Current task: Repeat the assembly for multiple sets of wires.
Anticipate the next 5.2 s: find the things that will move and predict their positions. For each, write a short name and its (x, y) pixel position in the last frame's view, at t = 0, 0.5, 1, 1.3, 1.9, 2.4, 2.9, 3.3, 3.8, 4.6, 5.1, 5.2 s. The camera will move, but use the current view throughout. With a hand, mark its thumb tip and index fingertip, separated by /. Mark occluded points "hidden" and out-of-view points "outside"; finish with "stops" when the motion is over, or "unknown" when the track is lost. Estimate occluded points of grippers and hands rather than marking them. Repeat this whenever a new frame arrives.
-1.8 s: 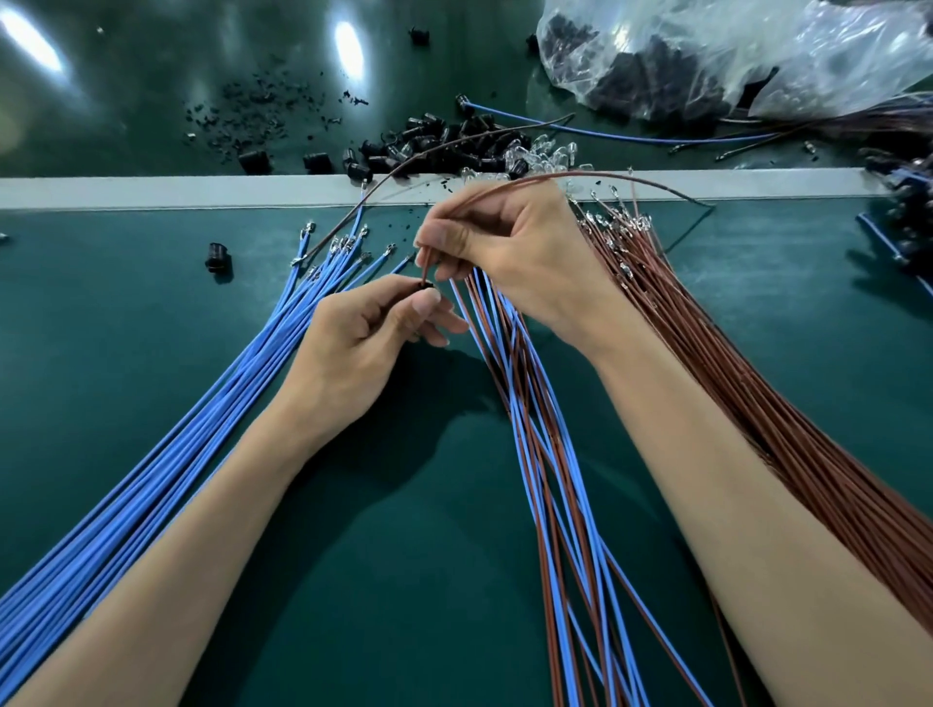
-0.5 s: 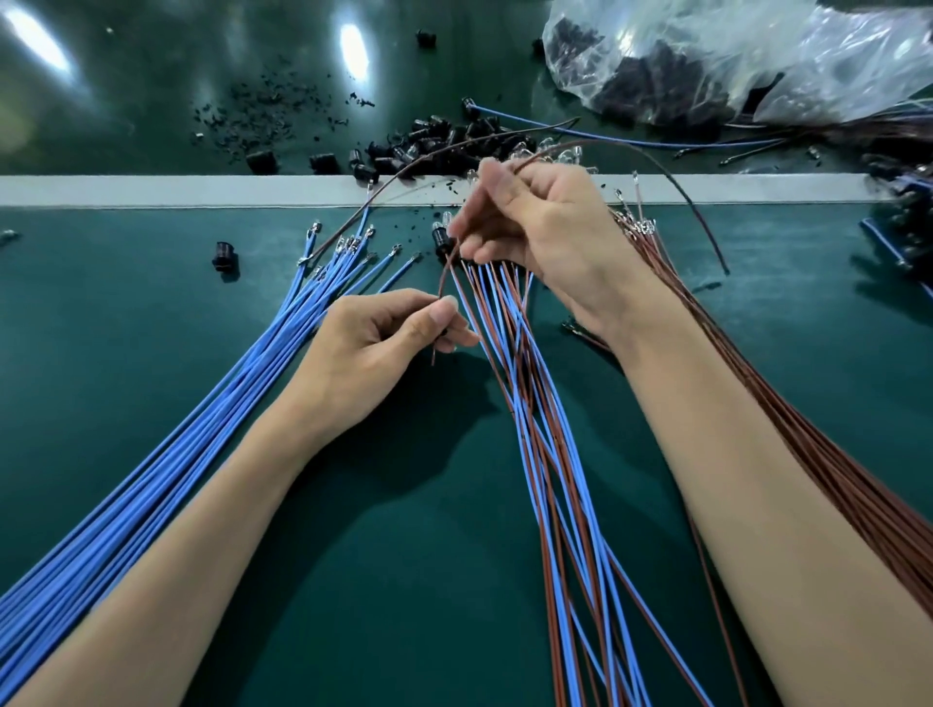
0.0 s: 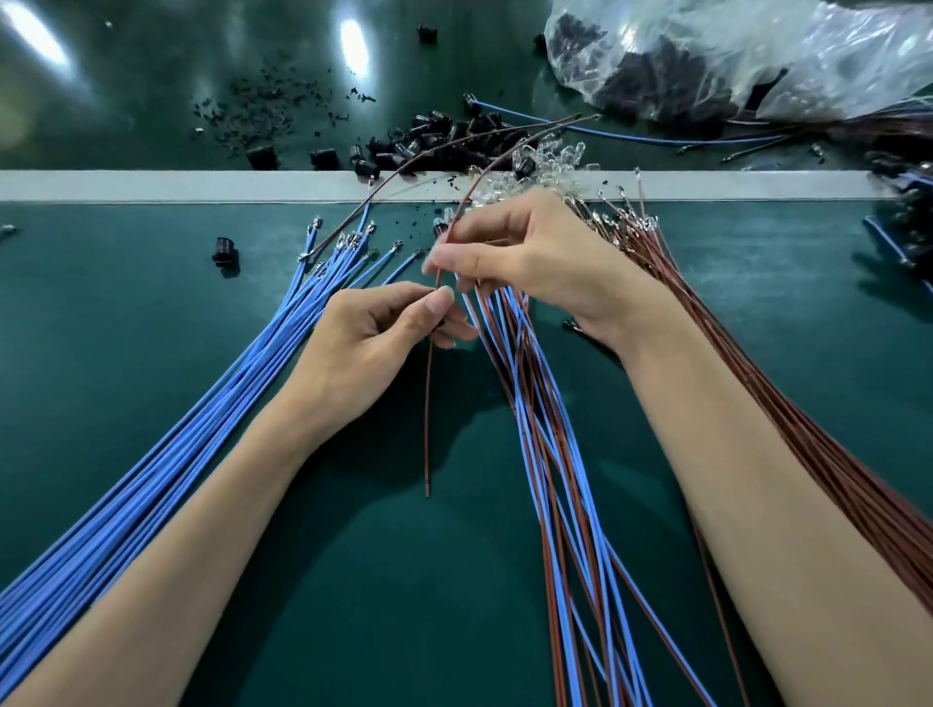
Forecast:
brown wire with metal terminal: (445, 241) (435, 281) (439, 276) (454, 357) (439, 379) (418, 366) (392, 384) (418, 380) (430, 391) (426, 390) (421, 393) (420, 396)
blue wire with metal terminal: hidden hidden (249, 425) (249, 425) (249, 425) (249, 425) (237, 420) (436, 243) (573, 155) (564, 132) (590, 147) (596, 150)
black plastic lamp socket: (436, 299) (433, 298) (436, 302) (451, 334) (438, 320) hidden hidden hidden (423, 301) (422, 296) (421, 302) (422, 307)
left hand: (446, 294)/(470, 318) (443, 293)/(463, 320) (445, 289)/(445, 323) (463, 320)/(451, 343) (441, 301)/(443, 330) (396, 264)/(410, 304) (353, 257)/(367, 288) (405, 272)/(410, 305) (426, 289)/(435, 310) (430, 288)/(430, 299) (421, 286)/(441, 307) (421, 289)/(443, 314)
right hand: (440, 249)/(434, 265) (471, 153)/(462, 171) (473, 182)/(474, 214) (451, 233)/(451, 259) (457, 259)/(446, 249) (436, 284)/(406, 246) (405, 230)/(400, 220) (451, 242)/(463, 278) (468, 222)/(459, 244) (459, 219)/(452, 242) (454, 207)/(461, 243) (444, 219)/(449, 250)

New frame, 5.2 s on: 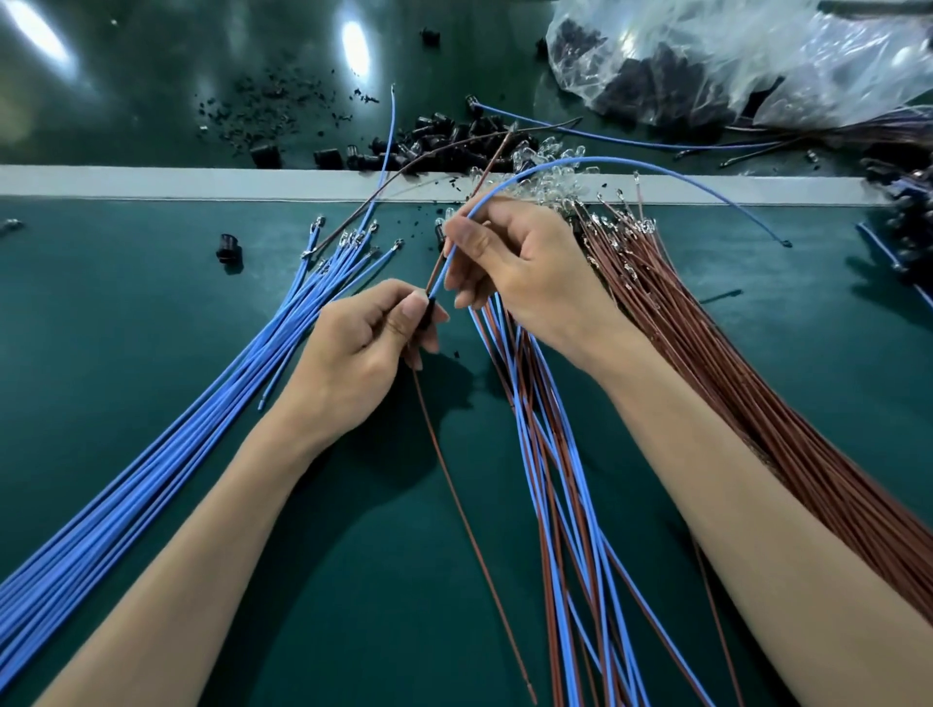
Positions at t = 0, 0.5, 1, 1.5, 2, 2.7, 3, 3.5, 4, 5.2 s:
brown wire with metal terminal: (421, 399) (404, 404) (415, 411) (422, 387) (425, 380) (401, 397) (402, 403) (361, 403) (363, 409) (349, 422)
blue wire with metal terminal: (598, 159) (571, 163) (569, 166) (574, 158) (577, 157) (575, 166) (579, 171) (586, 175) (589, 175) (575, 190)
black plastic lamp socket: (424, 311) (411, 311) (419, 310) (413, 295) (417, 290) (416, 292) (422, 293) (423, 283) (423, 288) (429, 289)
left hand: (423, 293)/(445, 318) (408, 278)/(440, 325) (428, 287)/(439, 323) (434, 318)/(415, 294) (432, 315)/(424, 278) (414, 292)/(447, 300) (434, 308)/(439, 289) (415, 285)/(439, 297) (431, 304)/(434, 288) (423, 288)/(448, 305)
right hand: (447, 224)/(452, 255) (446, 222)/(446, 251) (429, 240)/(439, 237) (444, 219)/(455, 224) (452, 215)/(462, 216) (448, 221)/(457, 216) (454, 225)/(462, 226) (461, 223)/(468, 224) (460, 228)/(467, 231) (468, 205)/(464, 224)

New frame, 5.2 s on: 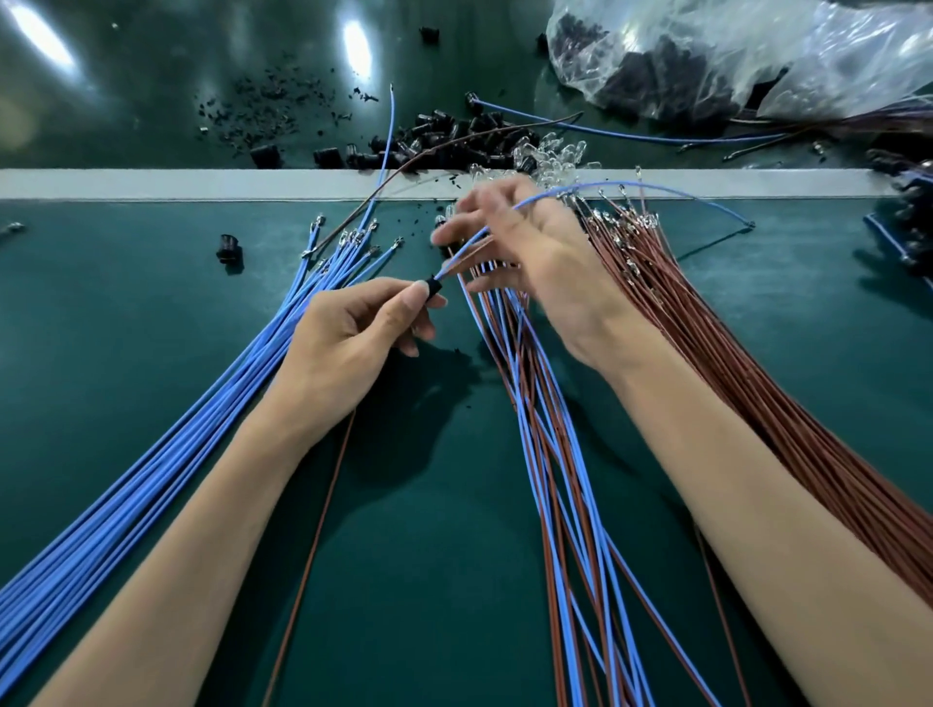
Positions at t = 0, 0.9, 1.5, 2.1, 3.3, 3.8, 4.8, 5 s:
brown wire with metal terminal: (350, 423) (389, 424) (420, 434) (409, 446) (353, 455) (347, 460) (319, 478) (313, 481)
blue wire with metal terminal: (576, 187) (564, 171) (550, 195) (509, 238) (325, 395) (304, 416) (274, 435) (274, 438)
black plastic lamp socket: (429, 289) (447, 310) (450, 321) (444, 317) (431, 298) (441, 291) (426, 293) (424, 294)
left hand: (423, 287)/(448, 305) (453, 320)/(466, 324) (460, 332)/(466, 341) (452, 328)/(463, 330) (437, 309)/(449, 299) (443, 298)/(458, 290) (431, 297)/(443, 280) (429, 302)/(438, 281)
right hand: (467, 203)/(463, 223) (465, 206)/(459, 288) (516, 161)/(485, 259) (516, 156)/(464, 229) (515, 213)/(503, 221) (540, 180)/(527, 193) (503, 250)/(499, 239) (513, 260)/(509, 252)

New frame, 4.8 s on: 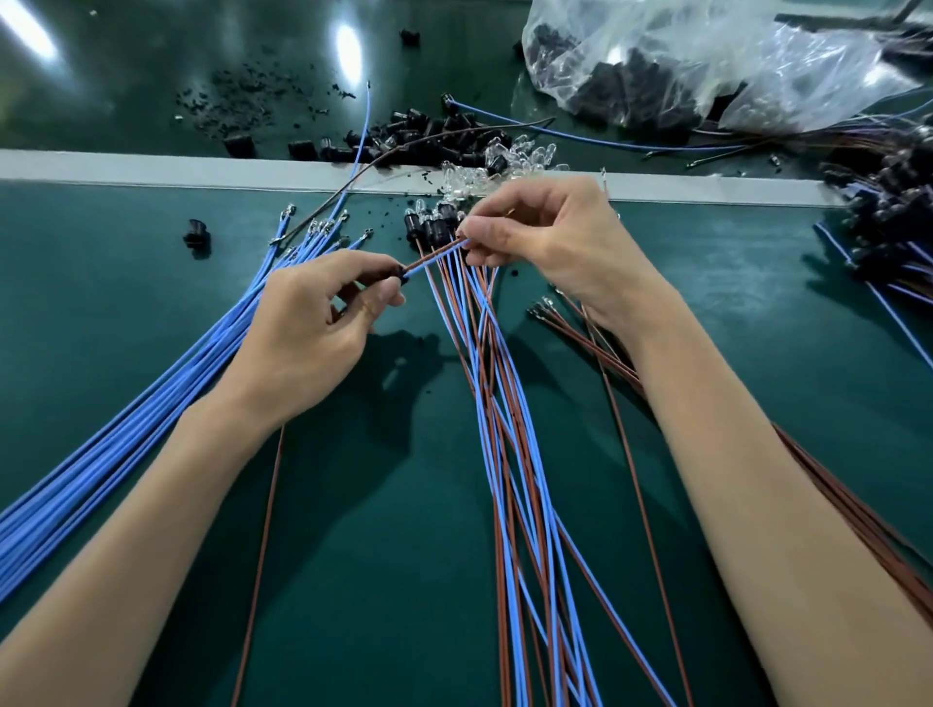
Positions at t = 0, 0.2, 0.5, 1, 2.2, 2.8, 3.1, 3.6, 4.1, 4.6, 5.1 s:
brown wire with metal terminal: (278, 452) (272, 455) (253, 438) (222, 410) (234, 400) hidden hidden hidden hidden hidden hidden
blue wire with metal terminal: (233, 408) (234, 412) (174, 456) (192, 418) (208, 403) (218, 400) (219, 408) (206, 420) (209, 420) (205, 418) (178, 442)
black plastic lamp socket: (391, 276) (389, 277) (379, 299) (380, 315) (384, 309) (388, 308) (390, 308) (381, 303) (393, 310) (388, 308) (383, 306)
small clear bulb: hidden hidden hidden hidden (455, 285) (440, 305) (453, 294) (480, 270) (462, 295) (454, 298) (449, 297)
left hand: (396, 280)/(407, 263) (394, 285)/(403, 266) (407, 303)/(417, 285) (418, 293)/(428, 280) (447, 297)/(436, 283) (437, 282)/(425, 302) (454, 302)/(435, 294) (451, 296)/(431, 292) (455, 309)/(438, 300) (456, 304)/(438, 298) (455, 301)/(432, 296)
right hand: (465, 237)/(462, 225) (475, 247)/(471, 239) (423, 294)/(417, 283) (503, 212)/(496, 211) (455, 287)/(451, 275) (445, 303)/(449, 294) (457, 287)/(463, 293) (482, 271)/(479, 237) (454, 302)/(451, 270) (458, 295)/(449, 284) (458, 289)/(453, 282)

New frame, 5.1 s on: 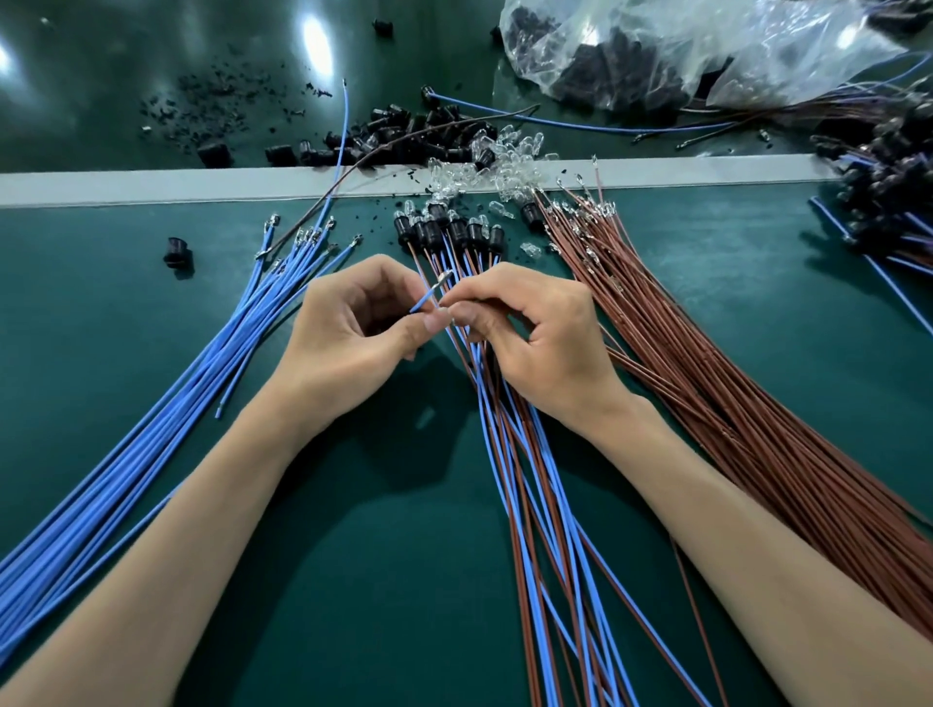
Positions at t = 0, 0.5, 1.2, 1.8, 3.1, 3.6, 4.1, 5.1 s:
blue wire with metal terminal: (178, 490) (204, 462) (210, 460) (213, 457) (217, 438) (208, 445) (204, 449) (214, 440)
black plastic lamp socket: (382, 325) (380, 323) (388, 327) hidden hidden (410, 348) (412, 364) hidden
left hand: (456, 314)/(432, 310) (449, 309)/(430, 305) (455, 315)/(439, 302) (434, 285)/(444, 274) (450, 301)/(452, 310) (444, 293)/(447, 310) (459, 316)/(450, 340) (452, 308)/(453, 318)
right hand: (458, 299)/(451, 292) (451, 315)/(449, 286) (454, 313)/(446, 287) (461, 304)/(456, 289) (471, 305)/(472, 289) (471, 306)/(468, 290) (474, 314)/(466, 291) (479, 309)/(466, 292)

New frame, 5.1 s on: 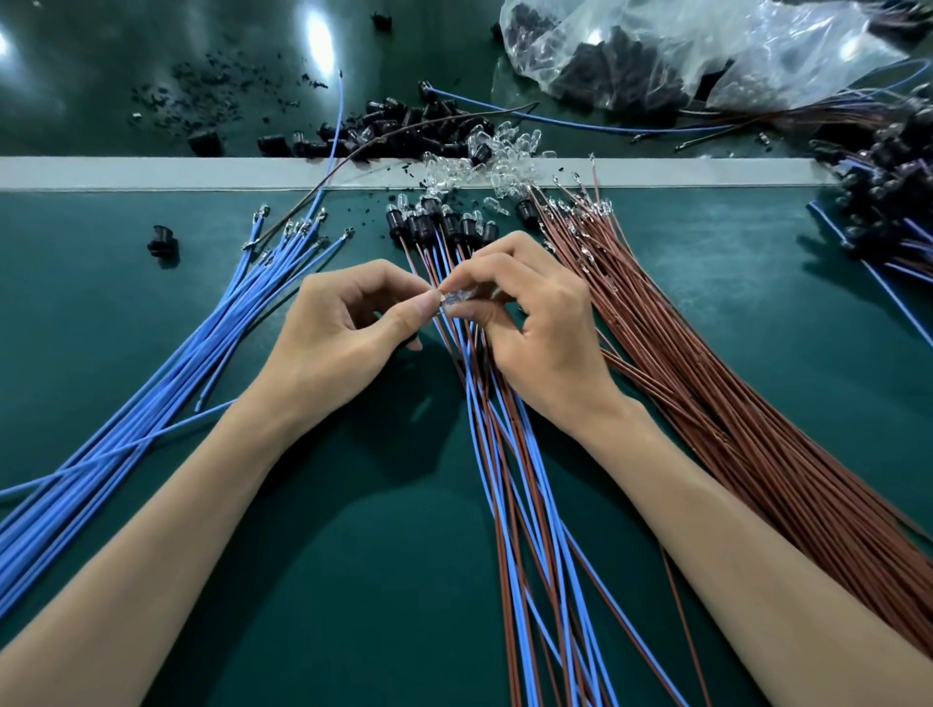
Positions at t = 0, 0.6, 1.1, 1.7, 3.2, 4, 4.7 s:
blue wire with metal terminal: (187, 423) (184, 414) (189, 398) (187, 356) (189, 355) (185, 352) (161, 344)
black plastic lamp socket: hidden hidden (396, 320) (433, 283) (440, 288) (439, 300) (425, 299)
small clear bulb: (453, 297) (453, 297) (468, 283) (474, 270) (478, 275) (466, 296) (453, 294)
left hand: (439, 295)/(440, 305) (436, 297)/(437, 320) (422, 305)/(411, 305) (437, 281)/(408, 309) (425, 278)/(420, 320) (427, 287)/(416, 333) (427, 282)/(423, 340)
right hand: (468, 298)/(454, 280) (466, 295)/(451, 273) (479, 284)/(469, 272) (478, 274)/(472, 262) (474, 273)/(469, 267) (452, 300)/(455, 284) (445, 300)/(444, 285)

